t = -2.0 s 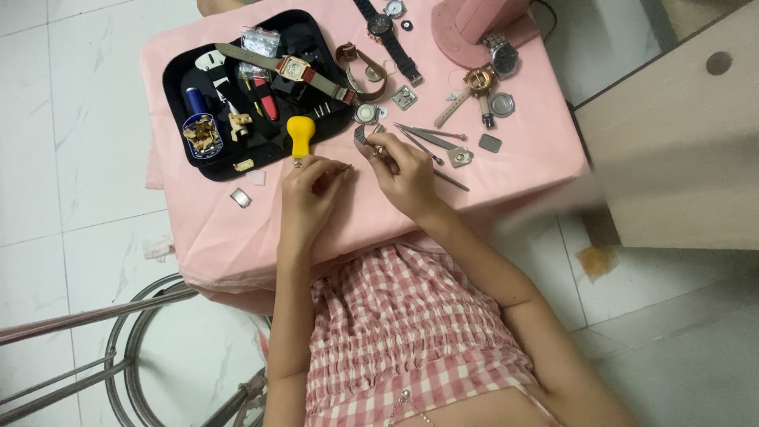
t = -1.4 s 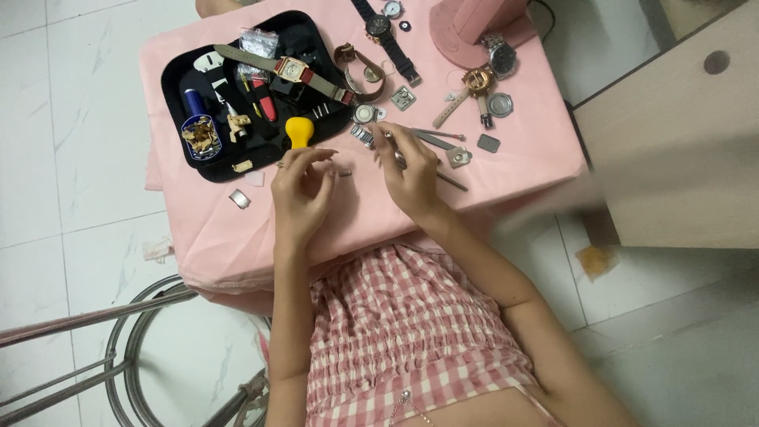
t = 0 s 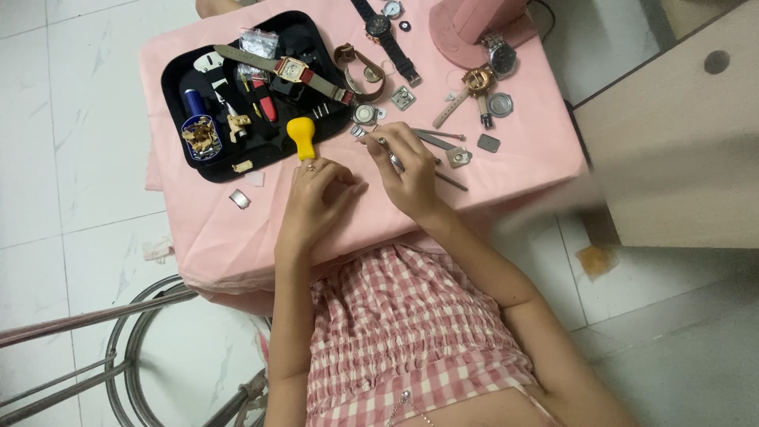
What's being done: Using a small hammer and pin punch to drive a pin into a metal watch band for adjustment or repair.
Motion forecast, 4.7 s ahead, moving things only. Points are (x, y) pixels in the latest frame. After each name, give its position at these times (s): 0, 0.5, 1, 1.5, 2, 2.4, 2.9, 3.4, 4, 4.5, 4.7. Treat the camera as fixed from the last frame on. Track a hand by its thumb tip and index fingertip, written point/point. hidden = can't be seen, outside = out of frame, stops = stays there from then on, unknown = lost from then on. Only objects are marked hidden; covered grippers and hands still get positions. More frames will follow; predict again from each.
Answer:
metal pin punch: (390, 155) (388, 154) (378, 156) (371, 160) (368, 159) (369, 161) (366, 159) (364, 161) (371, 157) stops
left hand: (360, 189)/(352, 182) (351, 187)/(351, 173) (343, 179)/(343, 167) (354, 189)/(346, 183) (343, 180)/(345, 173) (350, 189)/(356, 178) (328, 178)/(334, 160) (352, 192)/(343, 174) (363, 188)/(355, 179) (345, 184)/(350, 180) (351, 185)/(356, 173)
right hand: (370, 139)/(361, 140) (367, 142)/(359, 144) (359, 150)/(353, 151) (353, 157)/(350, 159) (354, 154)/(352, 158) (355, 154)/(353, 158) (363, 149)/(352, 156) (358, 155)/(352, 162) (365, 146)/(360, 158) stops

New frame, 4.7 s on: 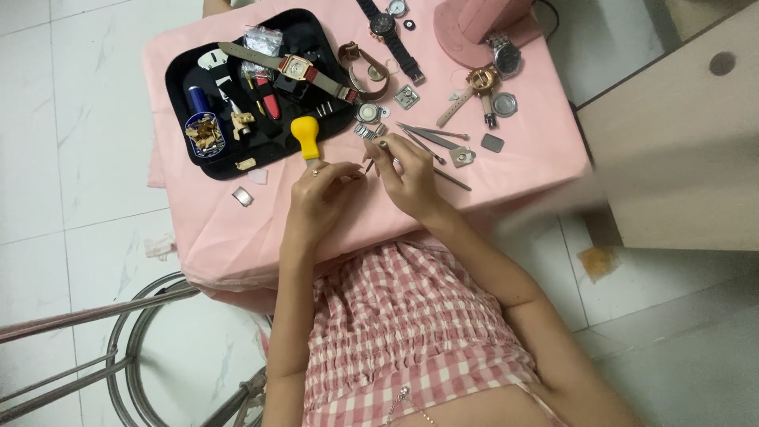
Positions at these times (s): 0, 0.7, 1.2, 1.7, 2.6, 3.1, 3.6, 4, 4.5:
metal pin punch: (375, 158) (374, 155) (368, 161) (365, 164) (368, 165) (365, 167) (361, 168) (359, 170) (355, 170)
small metal watch band link: (361, 173) (354, 174) (356, 185) (357, 183) (358, 184) (353, 182) (346, 183) stops
left hand: (354, 184)/(359, 171) (344, 182)/(346, 165) (347, 187)/(343, 160) (358, 189)/(352, 180) (352, 190)/(354, 183) (347, 188)/(351, 182) (343, 199)/(349, 178) (336, 198)/(333, 176) (339, 197)/(336, 183)
right hand: (370, 144)/(365, 156) (376, 141)/(365, 150) (365, 152)/(357, 165) (360, 159)/(355, 168) (361, 157)/(357, 168) (362, 163)/(354, 175) (359, 166)/(354, 178) (357, 167)/(350, 176) (352, 168)/(345, 171)

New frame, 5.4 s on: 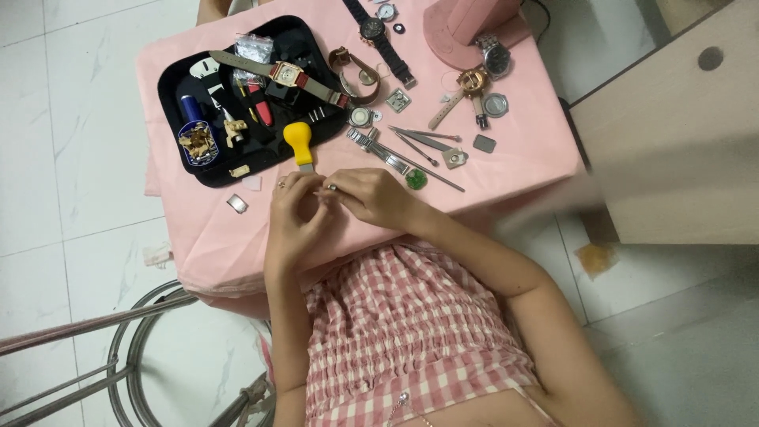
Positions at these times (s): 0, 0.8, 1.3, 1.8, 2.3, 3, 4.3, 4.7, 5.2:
small metal hammer: (414, 165) (414, 165) (414, 165) (409, 160) (423, 133) (367, 184) stops
metal pin punch: (331, 187) (317, 193) (305, 187) (311, 184) (308, 184) (317, 182) (323, 183) stops
left hand: (326, 203)/(327, 186) (324, 188)/(331, 176) (312, 183)/(321, 180) (315, 186)/(322, 182) (316, 185)/(323, 180) (329, 185)/(334, 182) stops
right hand: (327, 192)/(323, 188) (329, 200)/(332, 197) (434, 185)/(445, 169) (430, 178)/(434, 167) (446, 139)/(444, 133) (411, 186)/(405, 184) (415, 187)/(409, 189) (416, 185)/(409, 186) (419, 193)/(413, 190)

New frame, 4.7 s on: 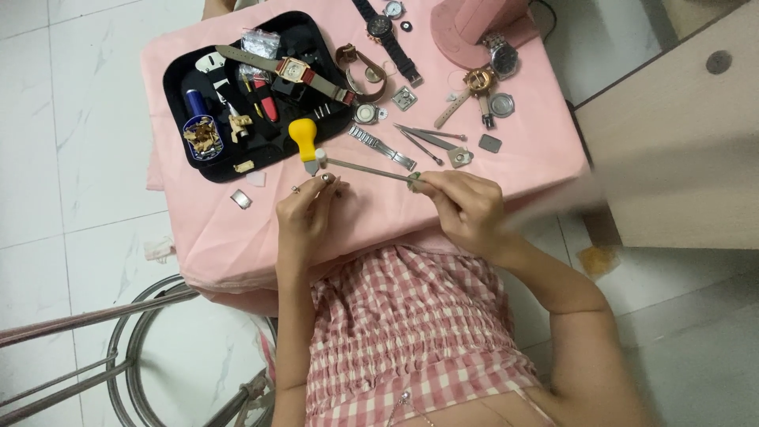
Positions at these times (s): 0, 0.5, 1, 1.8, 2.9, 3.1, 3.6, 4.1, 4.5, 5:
small metal hammer: (377, 171) (376, 174) (372, 180) (408, 187) (402, 180) (405, 172) (408, 165) (405, 166) (400, 168) (434, 184)
metal pin punch: (326, 180) (328, 179) (328, 180) (326, 173) (318, 178) (336, 174) (356, 170) (345, 172) (351, 165) (343, 165)
left hand: (334, 184)/(335, 184) (335, 184)/(338, 182) (333, 184)/(338, 183) (333, 179)/(337, 182) (330, 187)/(336, 180) (344, 183)/(352, 173) (356, 176)/(365, 170) (347, 180)/(351, 173) (354, 172)/(357, 166) (348, 170)/(350, 163)
right hand: (419, 183)/(413, 183) (422, 190)/(417, 188) (414, 189)/(412, 188) (432, 188)/(432, 188) (425, 183)/(426, 179) (429, 180)/(429, 174) (426, 168)/(425, 163) (424, 167)/(423, 164) (422, 172)/(424, 168) (335, 164)/(331, 139)

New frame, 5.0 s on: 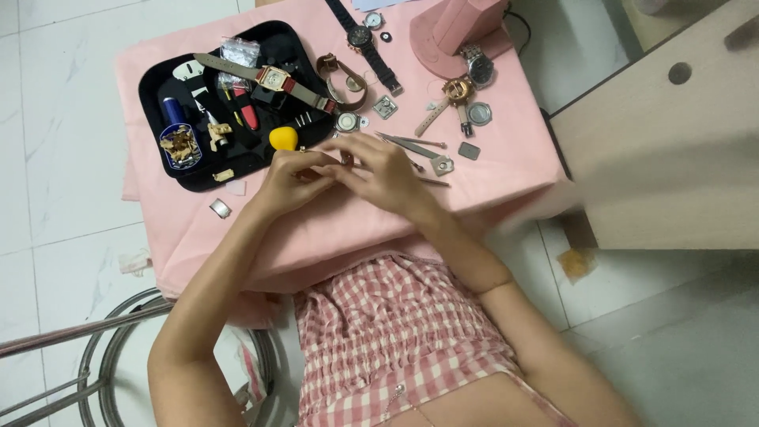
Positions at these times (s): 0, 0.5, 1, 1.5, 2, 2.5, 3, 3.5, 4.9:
left hand: (336, 176)/(338, 168) (319, 179)/(322, 165) (313, 194)/(320, 166) (319, 196)/(328, 170) (317, 195)/(326, 167) (320, 200)/(327, 180) (323, 201)/(328, 181) (324, 198)/(322, 181) (359, 203)/(365, 170)
right hand: (324, 169)/(321, 144) (337, 169)/(329, 151) (339, 171)/(328, 159) (341, 168)/(331, 149) (337, 172)/(325, 152) (338, 177)/(322, 159) (341, 178)/(325, 159) (342, 183)/(319, 171) (347, 186)/(322, 163)

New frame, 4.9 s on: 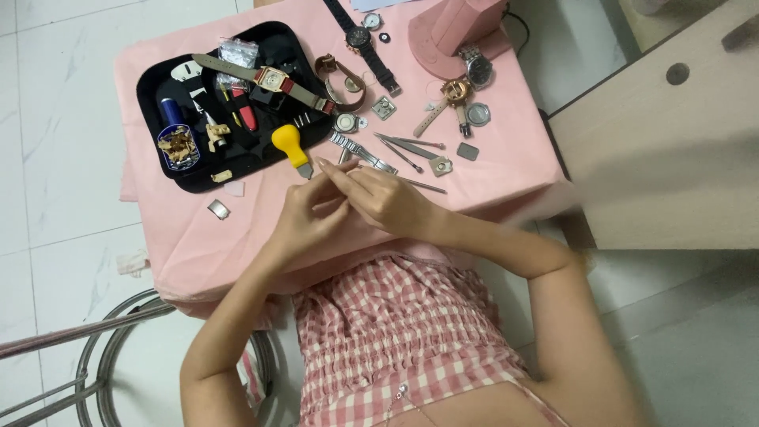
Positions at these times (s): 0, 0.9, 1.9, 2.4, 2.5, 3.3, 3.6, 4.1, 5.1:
small metal hammer: (406, 180) (406, 180) (406, 180) (406, 180) (406, 180) (391, 174) (397, 169) (403, 191) (398, 191)
left hand: (357, 205)/(363, 171) (345, 208)/(342, 188) (342, 208)/(348, 190) (342, 207)/(352, 195) (342, 210)/(351, 195) (344, 207)/(359, 192) (345, 208)/(358, 194) (343, 209)/(353, 200) (342, 212)/(354, 203)
right hand: (345, 187)/(320, 164) (348, 184)/(328, 172) (342, 192)/(320, 178) (347, 210)/(337, 163) (356, 212)/(354, 159) (418, 179)/(419, 171) (412, 169)/(413, 166) (429, 187)/(427, 189) (426, 188)/(423, 191)

